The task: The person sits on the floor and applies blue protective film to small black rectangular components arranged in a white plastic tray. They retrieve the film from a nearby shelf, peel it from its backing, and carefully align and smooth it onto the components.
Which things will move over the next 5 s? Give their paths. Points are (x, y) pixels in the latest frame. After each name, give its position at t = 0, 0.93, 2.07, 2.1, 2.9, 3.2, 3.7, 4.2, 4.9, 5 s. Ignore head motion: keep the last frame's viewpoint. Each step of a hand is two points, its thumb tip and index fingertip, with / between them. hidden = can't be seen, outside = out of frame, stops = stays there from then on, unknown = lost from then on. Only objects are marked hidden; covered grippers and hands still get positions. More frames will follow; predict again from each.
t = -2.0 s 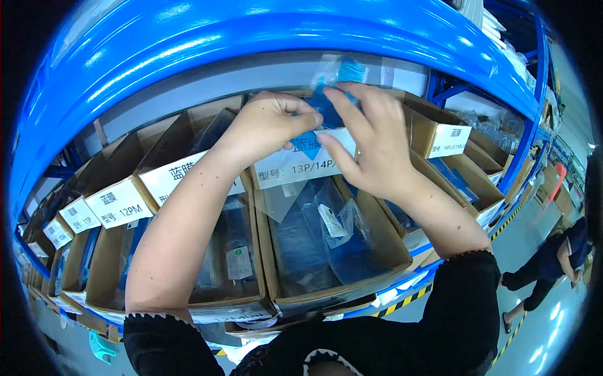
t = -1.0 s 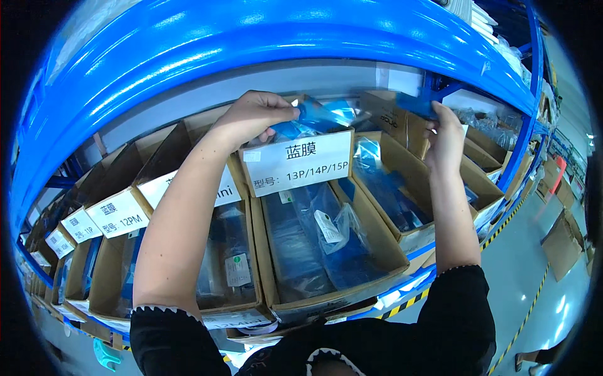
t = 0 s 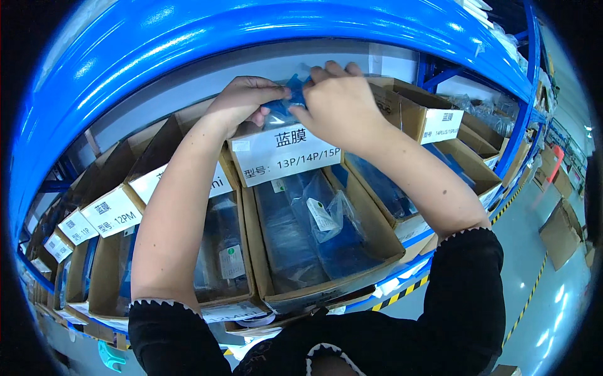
blue L-shaped protective film: (297, 86) hidden (306, 69) (305, 69) (327, 63) (289, 66) (277, 72) (288, 68) (374, 84) (374, 85)
clear plastic backing sheet: (287, 96) (277, 110) (289, 84) (289, 85) (284, 112) (284, 109) (280, 108) (280, 107) (268, 100) (268, 100)
left hand: (286, 91)/(285, 96) (282, 97)/(280, 100) (283, 90)/(280, 93) (282, 89)/(278, 92) (294, 96)/(292, 97) (291, 99)/(292, 100) (290, 96)/(291, 94) (284, 96)/(285, 93) (267, 92)/(263, 84) (269, 93)/(265, 86)
right hand: (301, 110)/(318, 94) (291, 101)/(296, 95) (329, 73)/(335, 62) (339, 70)/(343, 60) (312, 102)/(310, 95) (300, 94)/(305, 88) (298, 89)/(299, 88) (300, 85)/(299, 79) (403, 82)/(399, 85) (403, 84)/(399, 87)

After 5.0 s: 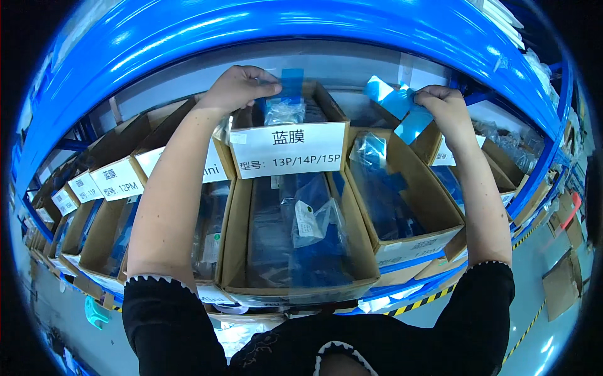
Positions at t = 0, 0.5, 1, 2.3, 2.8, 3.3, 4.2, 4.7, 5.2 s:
blue L-shaped protective film: (413, 124) (412, 132) (400, 130) hidden hidden outside hidden outside outside
blue L-shaped protective film: (387, 95) (385, 111) (369, 119) outside outside hidden hidden outside outside
blue L-shaped protective film: (290, 86) (284, 109) (283, 96) hidden outside hidden hidden outside hidden
clear plastic backing sheet: (276, 97) (281, 112) (283, 103) hidden hidden hidden hidden outside hidden
left hand: (276, 90)/(276, 82) (279, 106)/(277, 92) (265, 114)/(262, 103) outside outside unknown
right hand: (418, 97)/(414, 100) (416, 110)/(411, 110) (400, 111)/(395, 111) unknown

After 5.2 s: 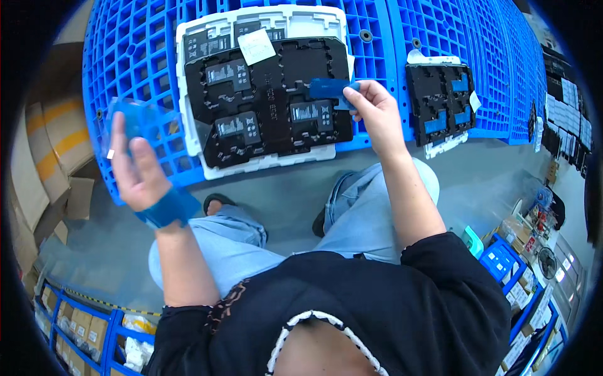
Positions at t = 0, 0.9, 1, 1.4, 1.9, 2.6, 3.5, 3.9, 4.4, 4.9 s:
blue L-shaped protective film: (332, 90) (312, 109) (313, 110) (312, 112) stops
blue L-shaped protective film: (170, 209) (184, 129) (184, 129) (188, 128) (188, 132) (188, 130) (193, 125) stops
blue L-shaped protective film: (135, 120) (173, 57) (174, 58) (180, 56) (180, 59) (184, 56) (193, 54) stops
clear plastic backing sheet: (139, 127) (200, 72) (203, 74) (207, 74) (208, 76) (209, 79) (216, 74) stops
left hand: (138, 134)/(123, 116) (169, 52)/(151, 47) (170, 52)/(152, 47) (175, 52)/(163, 43) (175, 55)/(158, 48) (181, 53)/(167, 44) (190, 49)/(173, 39) (186, 52)/(175, 40) (189, 50)/(173, 40) (192, 51)/(175, 40)
right hand: (347, 90)/(349, 93) (323, 107)/(329, 107) (324, 108)/(330, 109) (323, 111)/(328, 113) stops

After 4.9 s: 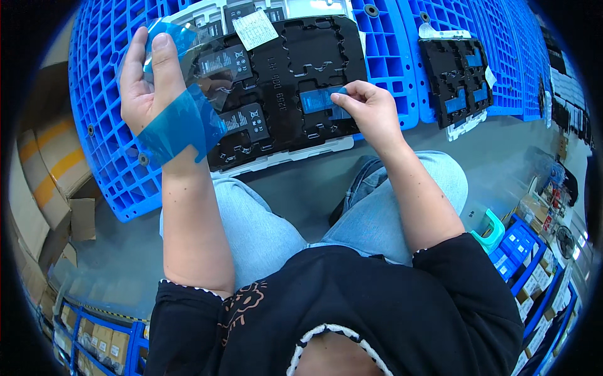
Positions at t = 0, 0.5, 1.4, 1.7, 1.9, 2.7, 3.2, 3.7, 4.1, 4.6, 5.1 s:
blue L-shaped protective film: (323, 101) (327, 98) (306, 109) (293, 116) stops
blue L-shaped protective film: (181, 126) (181, 129) (249, 112) (242, 120) stops
blue L-shaped protective film: (170, 41) (172, 41) (95, 104) (102, 100) (107, 98) (115, 90) (114, 91) (229, 84) (246, 72) (231, 107) (227, 54)
clear plastic backing sheet: (201, 59) (203, 62) (112, 106) (122, 96) (132, 95) (131, 86) (128, 88) (209, 83) (235, 104) (149, 68) (119, 99)
left hand: (165, 32)/(148, 30) (167, 35)/(152, 28) (87, 104)/(80, 95) (106, 86)/(96, 74) (110, 84)/(99, 71) (113, 78)/(103, 58) (128, 72)/(104, 51) (225, 96)/(227, 57) (205, 70)/(212, 103) (198, 71)/(177, 44) (118, 82)/(98, 80)
right hand: (336, 97)/(342, 97) (358, 91)/(367, 72) (270, 102)/(278, 101) (259, 109)/(268, 105) (262, 112)/(270, 108) (263, 109)/(272, 107) (264, 105)/(269, 82) (241, 92)/(235, 63) (279, 58)/(281, 44) (250, 112)/(237, 92) (240, 52)/(249, 48)

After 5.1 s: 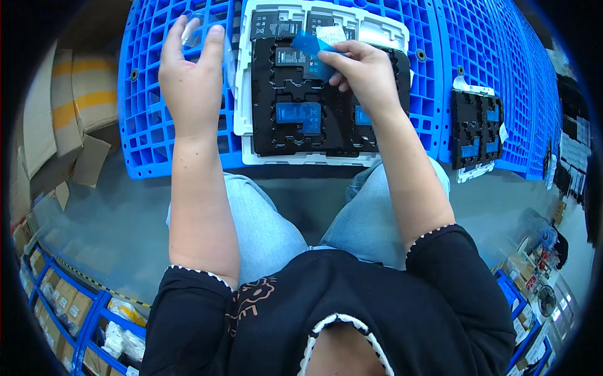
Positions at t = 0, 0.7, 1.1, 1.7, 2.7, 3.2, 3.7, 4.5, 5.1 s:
blue L-shaped protective film: (316, 53) (287, 55) (286, 56) (290, 56) (301, 59) stops
clear plastic backing sheet: (207, 45) (214, 29) (215, 30) (210, 28) (227, 55) (221, 60) (205, 74) (215, 68) (211, 72)
black plastic battery tray: (332, 98) (332, 98) (332, 98) (332, 98) (332, 98) (332, 98) (337, 99) (345, 90) (340, 87)
left hand: (219, 28)/(191, 19) (240, 16)/(209, 9) (243, 16)/(212, 8) (235, 14)/(204, 6) (304, 58)/(243, 35) (304, 62)/(243, 34) (279, 50)/(231, 43) (260, 39)/(214, 39) (260, 50)/(223, 45)
right hand: (322, 56)/(326, 55) (303, 56)/(315, 55) (302, 58)/(313, 55) (318, 55)/(332, 38) (318, 35)/(332, 25) (316, 41)/(330, 26) (392, 103)/(406, 99) (403, 92)/(411, 88) (326, 106)/(328, 96)

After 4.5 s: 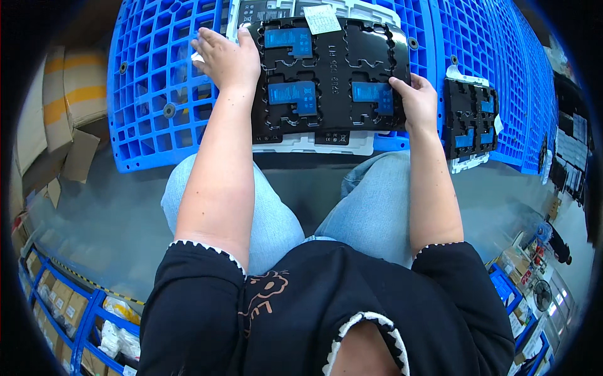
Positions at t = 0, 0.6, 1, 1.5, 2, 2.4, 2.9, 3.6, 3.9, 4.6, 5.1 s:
blue L-shaped protective film: (293, 95) (293, 95) (290, 92) (277, 97) (280, 113) (289, 90) (289, 91) (286, 89) (292, 88) stops
clear plastic backing sheet: (200, 58) (196, 62) (190, 69) (190, 71) (188, 74) (187, 74) (187, 76) (188, 73) (189, 72) (191, 71) (219, 54)
left hand: (245, 27)/(199, 30) (245, 39)/(208, 35) stops
right hand: (393, 78)/(402, 74) (312, 92)/(314, 82) (312, 94)/(317, 84) (302, 115)/(296, 108) (301, 108)/(302, 101) (300, 85)/(308, 80) (300, 85)/(308, 81) (304, 84)/(314, 74) (321, 75)/(319, 72) (354, 57)/(353, 55) (397, 64)/(398, 68)

